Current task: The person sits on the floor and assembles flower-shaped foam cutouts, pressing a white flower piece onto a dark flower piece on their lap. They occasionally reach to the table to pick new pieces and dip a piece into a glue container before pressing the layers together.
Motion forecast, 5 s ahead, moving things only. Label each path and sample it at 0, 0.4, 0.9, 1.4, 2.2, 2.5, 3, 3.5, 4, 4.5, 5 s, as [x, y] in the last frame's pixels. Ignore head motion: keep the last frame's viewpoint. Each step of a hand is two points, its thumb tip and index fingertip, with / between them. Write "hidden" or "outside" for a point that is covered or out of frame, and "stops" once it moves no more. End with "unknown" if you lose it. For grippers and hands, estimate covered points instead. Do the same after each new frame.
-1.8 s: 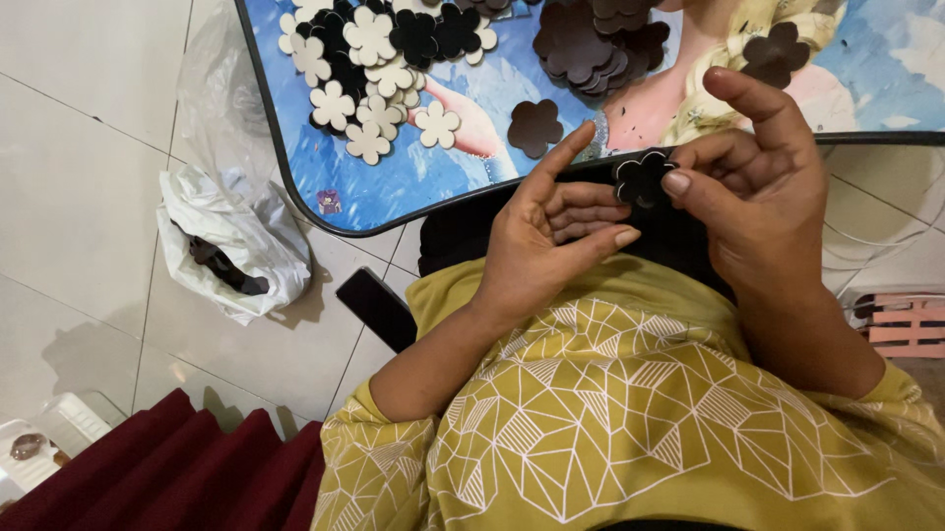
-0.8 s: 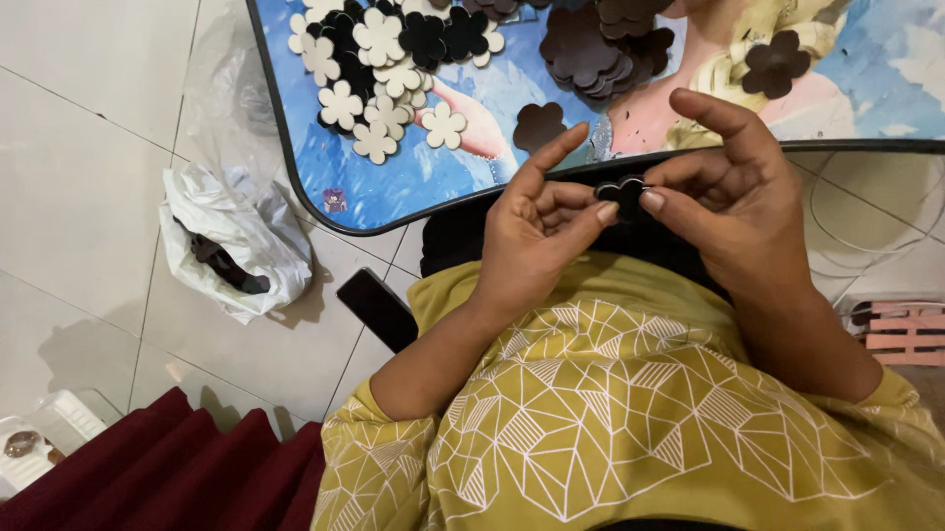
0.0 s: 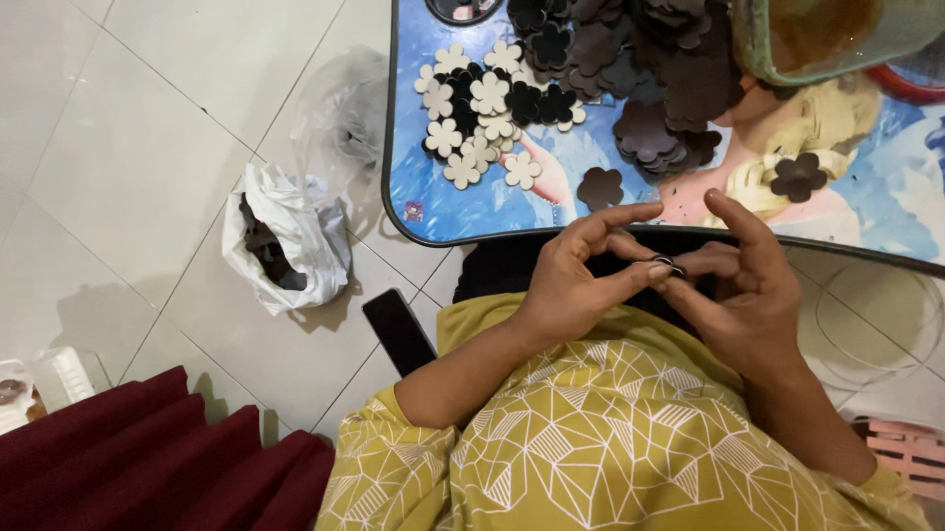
layered black and brown flower cutout: [666, 270] [627, 153] outside outside outside outside outside outside hidden hidden hidden
black flower cutout with white back: [555, 103] [555, 103] [555, 103] [555, 103] [550, 119] [557, 148] [570, 174] [629, 222] [638, 235] [634, 237] [642, 253]
left hand: [658, 272]/[659, 209] [621, 70]/[604, 1] [647, 112]/[644, 74] [546, 128]/[531, 88] [550, 133]/[544, 115] [549, 158]/[539, 145] [550, 180]/[555, 162] [606, 234]/[604, 183] [614, 243]/[615, 186] [612, 245]/[616, 188] [615, 251]/[622, 196]
right hand: [663, 285]/[714, 196] [681, 268]/[802, 177] [738, 231]/[810, 173] [766, 122]/[846, 50] [734, 102]/[811, 44] [746, 129]/[840, 74] [738, 160]/[817, 112] [684, 252]/[674, 235] [674, 258]/[655, 239] [661, 265]/[644, 238] [688, 251]/[687, 224]

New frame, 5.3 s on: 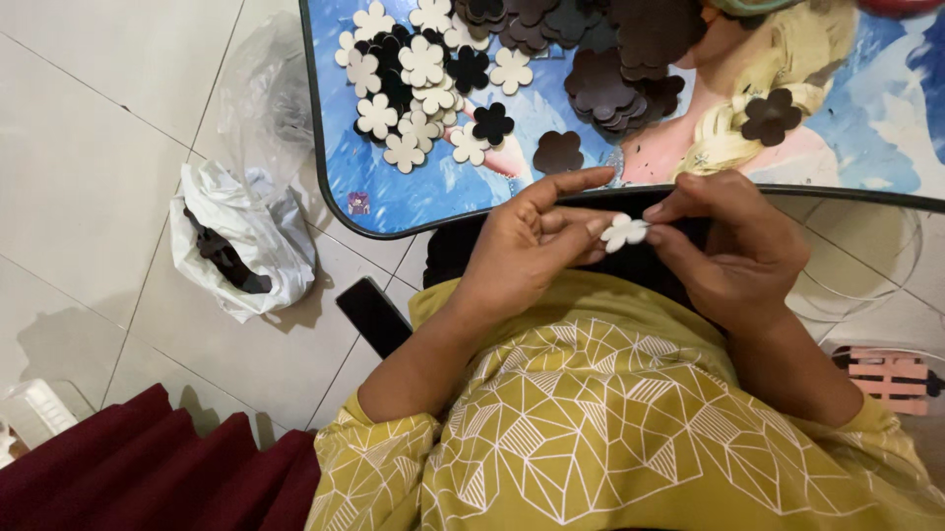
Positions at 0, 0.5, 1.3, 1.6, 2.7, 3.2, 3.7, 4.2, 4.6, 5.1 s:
black flower cutout with white back: [625, 232] [658, 187] [642, 233] [617, 246] [611, 254] [610, 252] [605, 248] [604, 245] stops
brown flower cutout: hidden hidden [601, 219] [611, 242] [610, 252] [610, 251] [605, 247] [604, 245] stops
left hand: [595, 218]/[604, 170] [594, 103]/[578, 69] [576, 222]/[589, 182] [583, 241]/[590, 187] [574, 244]/[586, 183] [599, 258]/[582, 177] [591, 252]/[573, 176] [599, 249]/[579, 175] [596, 244]/[574, 175] [603, 245]/[584, 176]
right hand: [649, 225]/[686, 177] [686, 193]/[736, 132] [670, 233]/[695, 160] [648, 244]/[656, 160] [632, 253]/[646, 160] [632, 251]/[648, 159] [634, 260]/[646, 157] [626, 255]/[644, 157] [633, 244]/[647, 154] [633, 240]/[650, 151]

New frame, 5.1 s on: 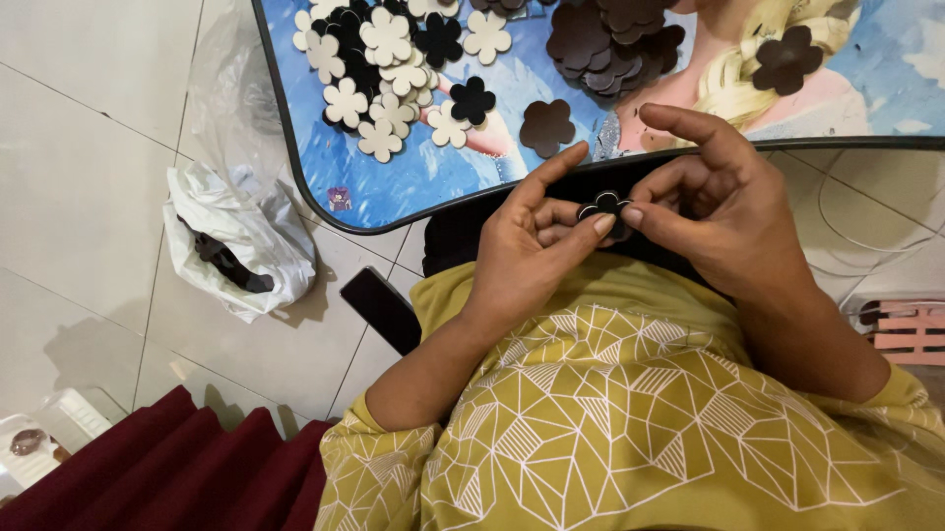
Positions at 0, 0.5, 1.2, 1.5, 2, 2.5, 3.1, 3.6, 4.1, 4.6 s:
black flower cutout with white back: [605, 215] [606, 218] [611, 220] [607, 208] [614, 209] outside hidden hidden hidden hidden
brown flower cutout: [605, 215] [606, 218] [611, 220] [607, 208] [614, 209] outside hidden hidden hidden hidden
black flower cutout with white back: [471, 100] [471, 100] [471, 100] [471, 100] [471, 100] [471, 100] [471, 100] [471, 100] [470, 82] [501, 125]
left hand: [602, 224]/[578, 149] [606, 233]/[572, 139] [603, 224]/[574, 138] [593, 209]/[561, 129] [602, 212]/[564, 114] outside [468, 109]/[448, 75] [485, 126]/[471, 93] [467, 110]/[464, 87] [479, 134]/[480, 108]
right hand: [635, 216]/[649, 115] [631, 218]/[645, 118] [634, 224]/[649, 117] [623, 236]/[647, 115] [663, 223]/[695, 92] [750, 185]/[791, 83] [741, 162]/[748, 122] outside outside [714, 27]/outside

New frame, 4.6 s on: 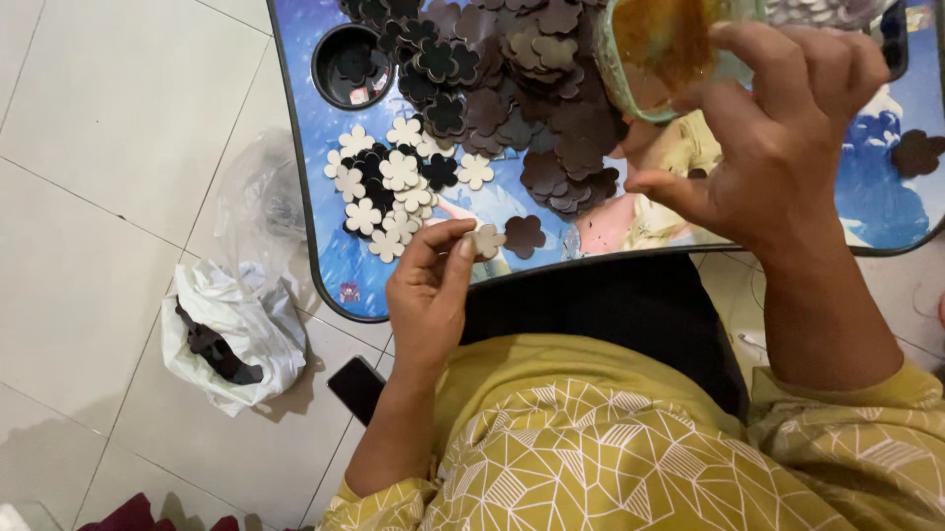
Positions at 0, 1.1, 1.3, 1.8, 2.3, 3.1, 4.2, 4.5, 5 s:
black flower cutout with white back: [486, 240] [566, 273] [564, 274] [563, 274] [563, 274] [587, 302] [593, 295] [585, 297] [587, 306]
brown flower cutout: hidden hidden hidden hidden hidden hidden [559, 273] [580, 289] [584, 302]
left hand: [468, 247]/[469, 227] [547, 289]/[538, 232] [543, 287]/[534, 229] [543, 283]/[532, 226] [542, 283]/[531, 228] [560, 286]/[569, 252] [537, 284]/[531, 250] [560, 298]/[565, 248] [556, 304]/[545, 240]
right hand: [632, 182]/[698, 108] [601, 293]/[573, 274] [591, 297]/[567, 280] [602, 305]/[577, 290] [593, 299]/[569, 283] [611, 296]/[640, 258] [622, 298]/[632, 238] [608, 294]/[614, 232] [612, 301]/[607, 232]

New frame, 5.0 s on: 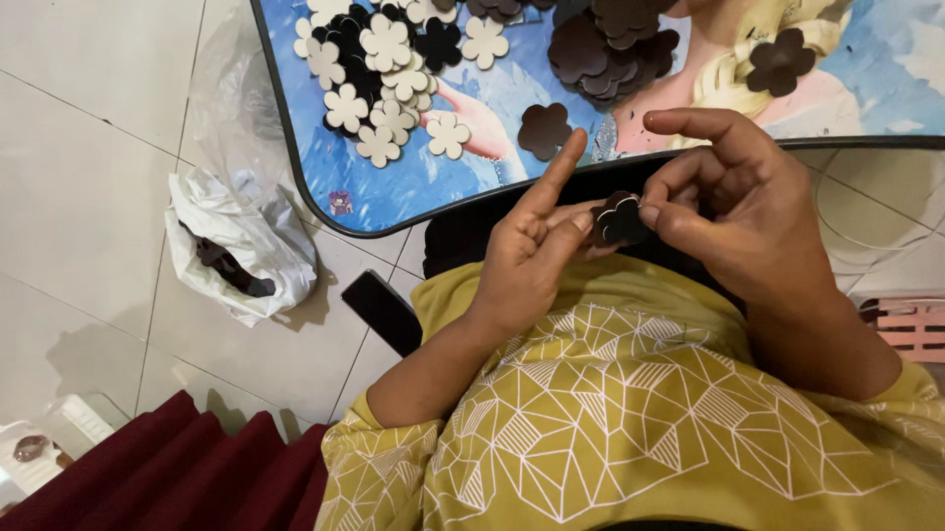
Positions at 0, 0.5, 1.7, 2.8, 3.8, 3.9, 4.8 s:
black flower cutout with white back: [622, 220] [613, 220] [602, 213] [601, 204] [629, 198] [622, 199] [617, 200]
brown flower cutout: [617, 214] [613, 214] [602, 212] [601, 202] [615, 192] stops
left hand: [584, 217]/[575, 137] [566, 219]/[568, 138] [595, 213]/[564, 132] [603, 217]/[590, 158] [581, 202]/[576, 142] [583, 200]/[578, 141] [597, 209]/[573, 137]
right hand: [654, 213]/[656, 124] [639, 216]/[648, 128] [634, 216]/[654, 119] [628, 205]/[649, 137] [658, 199]/[697, 100] [649, 200]/[691, 94] [638, 201]/[681, 103]

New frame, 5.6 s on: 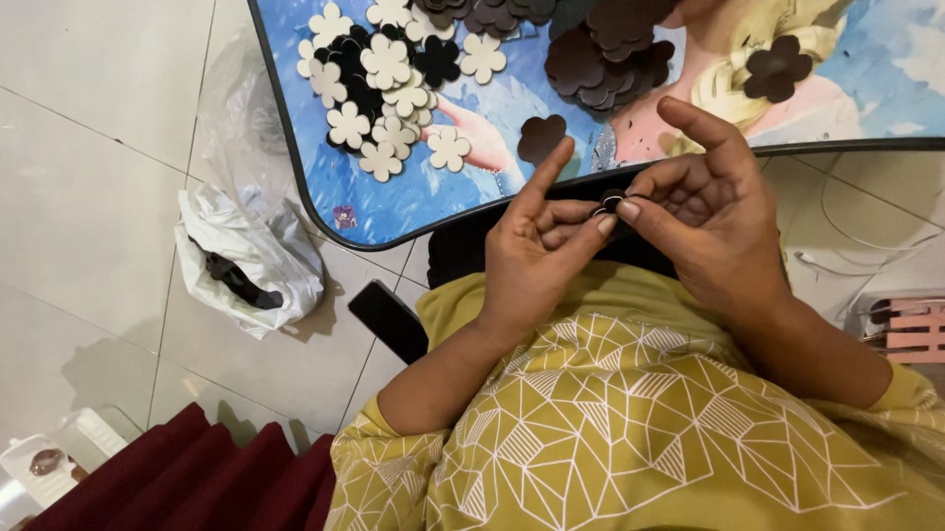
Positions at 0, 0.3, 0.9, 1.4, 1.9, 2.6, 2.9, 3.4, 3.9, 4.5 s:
left hand: [602, 227]/[562, 145] [603, 227]/[563, 143] [596, 222]/[563, 146] [597, 223]/[571, 156] [597, 222]/[576, 160] [581, 216]/[557, 160] [585, 216]/[561, 160] [592, 225]/[575, 161] [598, 224]/[571, 155] [613, 229]/[579, 148]
right hand: [629, 210]/[669, 107] [629, 209]/[664, 108] [627, 229]/[663, 112] [637, 223]/[684, 100] [638, 210]/[679, 97] [648, 208]/[670, 102] [620, 231]/[651, 116] [631, 228]/[648, 120] [617, 237]/[647, 114] [627, 225]/[652, 113]

